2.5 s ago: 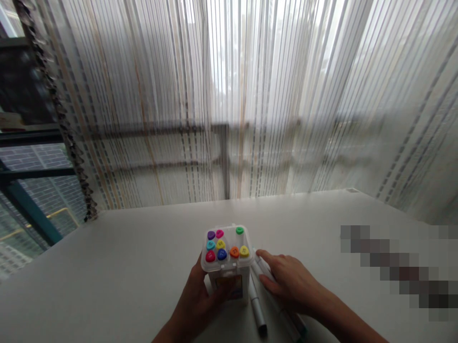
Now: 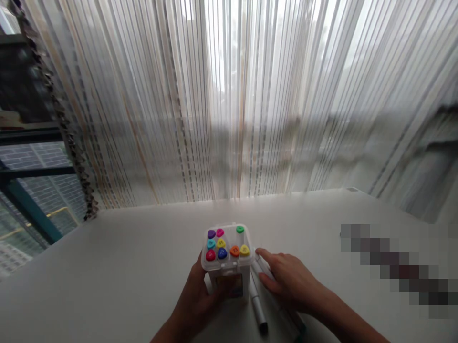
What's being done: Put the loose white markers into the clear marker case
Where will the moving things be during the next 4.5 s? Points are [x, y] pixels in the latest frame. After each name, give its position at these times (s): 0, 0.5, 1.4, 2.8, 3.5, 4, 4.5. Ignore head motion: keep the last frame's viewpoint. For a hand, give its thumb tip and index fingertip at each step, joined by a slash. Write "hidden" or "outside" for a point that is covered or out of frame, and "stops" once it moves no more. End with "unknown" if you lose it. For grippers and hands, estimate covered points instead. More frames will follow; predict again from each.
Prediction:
white marker with teal ends: [277, 286] [277, 286] [277, 286] [278, 286] [277, 285] [280, 275] [287, 190]
white marker with green ends: [273, 294] [273, 294] [273, 294] [272, 294] [267, 306] stops
right hand: [264, 272]/[256, 256] [263, 273]/[256, 255] [263, 273]/[256, 256] [262, 266]/[257, 256] [268, 271]/[258, 252] [272, 260]/[271, 261] [273, 196]/[278, 190]

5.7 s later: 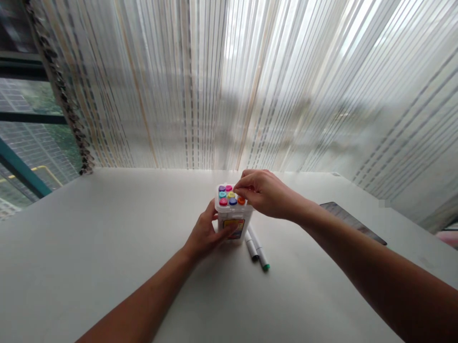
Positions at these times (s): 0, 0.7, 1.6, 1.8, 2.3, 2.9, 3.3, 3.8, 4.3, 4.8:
white marker with teal ends: [241, 199] [241, 211] stops
left hand: [237, 223]/[232, 202] [238, 223]/[234, 206] stops
right hand: [239, 188]/[234, 197] [253, 215]/[253, 219] [254, 225]/[254, 229] stops

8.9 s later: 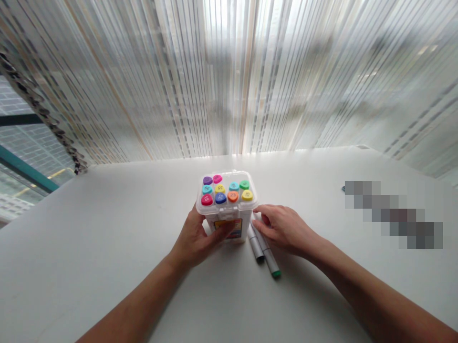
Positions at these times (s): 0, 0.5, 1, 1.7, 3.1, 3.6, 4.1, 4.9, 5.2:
white marker with green ends: [264, 248] [264, 248] [264, 248] [264, 248] [275, 245] stops
right hand: [255, 219]/[254, 219] [254, 219]/[254, 218] [254, 219]/[254, 218] [254, 219]/[254, 219] [260, 223]/[261, 228] stops

